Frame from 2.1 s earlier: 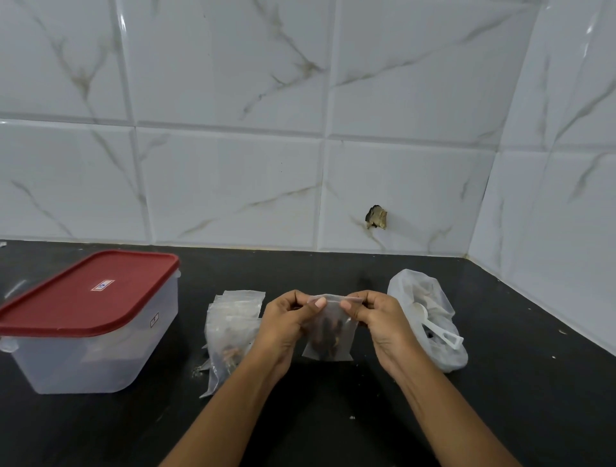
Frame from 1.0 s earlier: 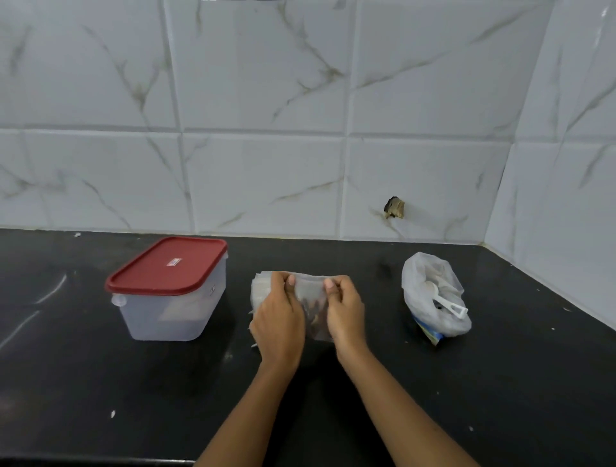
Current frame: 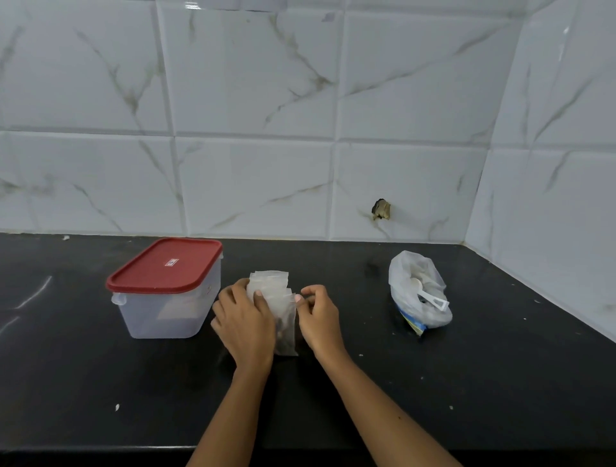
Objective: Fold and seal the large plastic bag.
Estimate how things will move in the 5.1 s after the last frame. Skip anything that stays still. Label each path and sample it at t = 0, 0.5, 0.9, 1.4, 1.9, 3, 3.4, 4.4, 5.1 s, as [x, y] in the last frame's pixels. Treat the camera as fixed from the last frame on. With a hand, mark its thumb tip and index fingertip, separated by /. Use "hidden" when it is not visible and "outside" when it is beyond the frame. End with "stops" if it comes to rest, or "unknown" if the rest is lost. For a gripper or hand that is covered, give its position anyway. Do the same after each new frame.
large zip bag with blue seal: [419, 292] [419, 292] [419, 292] [413, 282] [412, 276] [417, 289] [386, 277] [383, 273] [393, 283]
white plastic spoon: [428, 296] [428, 296] [428, 296] [424, 287] [447, 272] [489, 288] [478, 285] stops
left hand: [255, 293]/[245, 282] [345, 278]/[338, 254] [417, 269]/[421, 258] [418, 283]/[408, 279] [446, 292]/[444, 277] [405, 285]/[386, 283] [375, 287]/[374, 282] [381, 284]/[384, 285] [380, 270]/[381, 282]
right hand: [301, 292]/[303, 290] [371, 277]/[365, 272] [444, 272]/[432, 268] [427, 290]/[422, 283] [447, 288]/[441, 276] [434, 292]/[444, 300] [409, 272]/[402, 277] [408, 273]/[398, 277] [404, 289]/[406, 281]

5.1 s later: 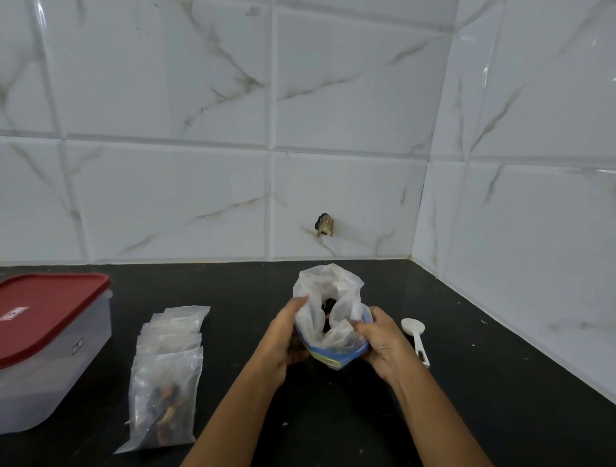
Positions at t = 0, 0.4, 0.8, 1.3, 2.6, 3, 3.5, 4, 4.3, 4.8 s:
large zip bag with blue seal: [330, 316] [322, 300] [323, 310] [310, 302] [304, 312] [299, 322] [303, 307] [301, 315] [297, 301] [308, 285]
left hand: [313, 302]/[317, 316] [273, 312]/[273, 302] [288, 284]/[295, 291] [250, 290]/[250, 280] [264, 301]/[244, 265] [265, 310]/[247, 286] [256, 324]/[252, 308] [245, 303]/[259, 310] [221, 316]/[238, 311] [239, 301]/[235, 304]
right hand: [343, 322]/[346, 312] [367, 319]/[356, 298] [353, 300]/[350, 299] [377, 279]/[376, 267] [336, 242]/[331, 254] [261, 278]/[267, 265] [324, 228]/[317, 229] [268, 235]/[280, 247] [329, 190]/[324, 211] [380, 241]/[394, 242]

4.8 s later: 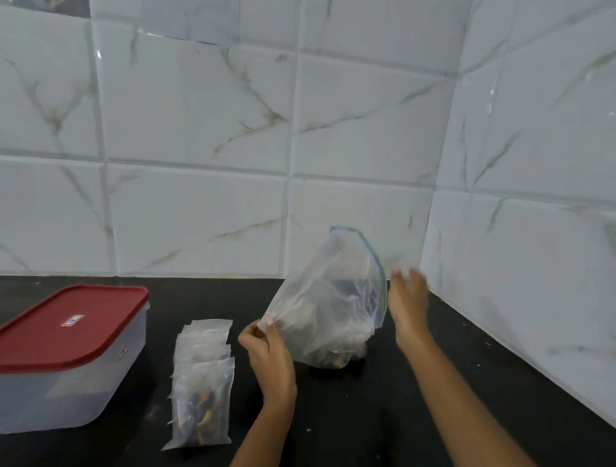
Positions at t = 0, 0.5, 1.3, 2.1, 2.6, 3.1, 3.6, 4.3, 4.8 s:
large zip bag with blue seal: [329, 303] [329, 297] [320, 312] [329, 301] [332, 301] [334, 293] [336, 295] [331, 311] [330, 333]
left hand: [268, 316]/[262, 318] [289, 317]/[279, 295] [377, 258]/[373, 265] [364, 204]/[348, 185] [265, 300]/[269, 312] [253, 295]/[267, 305] [269, 252]/[278, 263] [253, 279]/[276, 268] [259, 284]/[263, 280]
right hand: [394, 265]/[406, 266] [363, 314]/[378, 306] [346, 350]/[361, 314] [354, 326]/[359, 317] [390, 294]/[378, 296] [412, 276]/[395, 277] [406, 266]/[398, 271] [403, 286]/[387, 275] [385, 293]/[391, 291]

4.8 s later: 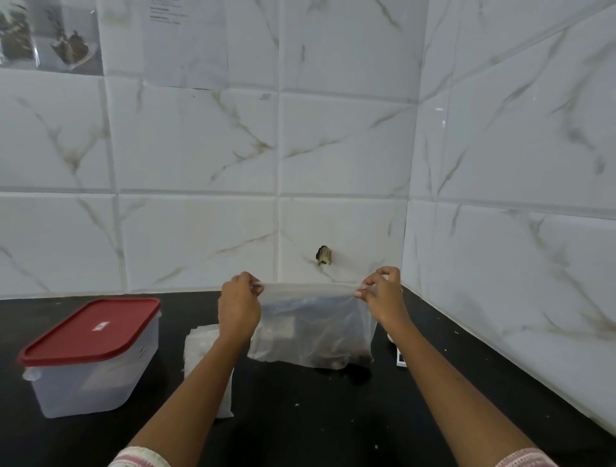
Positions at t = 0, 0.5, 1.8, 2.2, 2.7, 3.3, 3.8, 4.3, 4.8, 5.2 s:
large zip bag with blue seal: [312, 324] [310, 320] [317, 351] [314, 355] [313, 354] [310, 331] [348, 337] stops
left hand: [251, 287]/[255, 284] [250, 271]/[253, 280] [314, 343]/[297, 322] [296, 344]/[294, 337] [292, 345]/[295, 328] [292, 316]/[290, 311] [346, 334]/[337, 324] [355, 349]/[347, 334] [353, 343]/[344, 327] [326, 335]/[316, 313]
right hand: [357, 289]/[363, 287] [362, 297]/[364, 293] [341, 359]/[335, 341] [342, 346]/[340, 348] [334, 338]/[338, 337] [329, 326]/[332, 326] [359, 328]/[358, 333] [366, 339]/[363, 340] [386, 324]/[382, 322] [344, 319]/[338, 311]

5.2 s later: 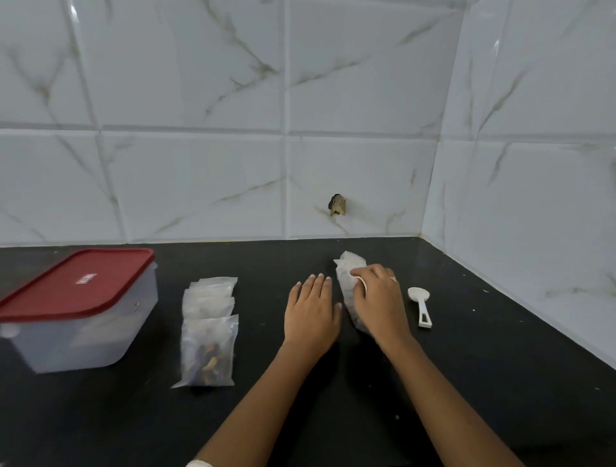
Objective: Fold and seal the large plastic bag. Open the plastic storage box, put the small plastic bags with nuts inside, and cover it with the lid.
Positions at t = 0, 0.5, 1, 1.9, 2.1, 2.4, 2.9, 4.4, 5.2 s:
red box lid: [77, 282] [77, 282] [77, 282] [77, 282] [77, 282] [95, 280] [90, 268] [88, 215] [29, 392]
left hand: [339, 295]/[328, 270] [259, 299]/[248, 267] [144, 304]/[128, 263] [95, 302]/[89, 279] [90, 307]/[33, 269] [67, 295]/[23, 285] [58, 280]/[19, 285] [35, 231]/outside outside
right hand: [359, 278]/[352, 269] [292, 292]/[284, 282] [217, 303]/[207, 293] [137, 298]/[121, 287] [128, 298]/[114, 292] [124, 308]/[107, 301] [110, 279]/[104, 281] [141, 158]/[136, 177] [100, 293]/[96, 296]

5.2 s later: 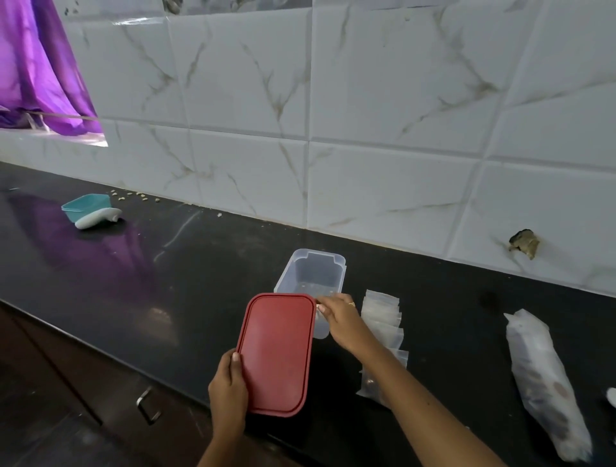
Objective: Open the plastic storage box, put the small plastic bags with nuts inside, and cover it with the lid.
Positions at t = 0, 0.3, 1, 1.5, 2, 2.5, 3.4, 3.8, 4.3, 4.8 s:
large zip bag with blue seal: [546, 383] [546, 383] [546, 383] [546, 383] [534, 366] [517, 347] [319, 256] [314, 265] [306, 269] [303, 273]
red box lid: [276, 353] [284, 361] [291, 365] [294, 345] stops
left hand: [234, 354]/[241, 348] [241, 355]/[247, 348] [257, 358]/[252, 354] [355, 326]/[358, 304] [514, 377]/[496, 363] [514, 343]/[516, 342] [309, 254]/[313, 251] [313, 288]/[309, 285] [307, 293]/[308, 289] [307, 293]/[310, 286]
right hand: [320, 306]/[313, 302] [334, 310]/[322, 306] [308, 357]/[313, 336] [380, 325]/[377, 309] [539, 362]/[561, 359] [513, 343]/[526, 350] [331, 253]/[312, 259] [325, 268]/[314, 275] [312, 263]/[314, 250] [306, 266]/[304, 251]

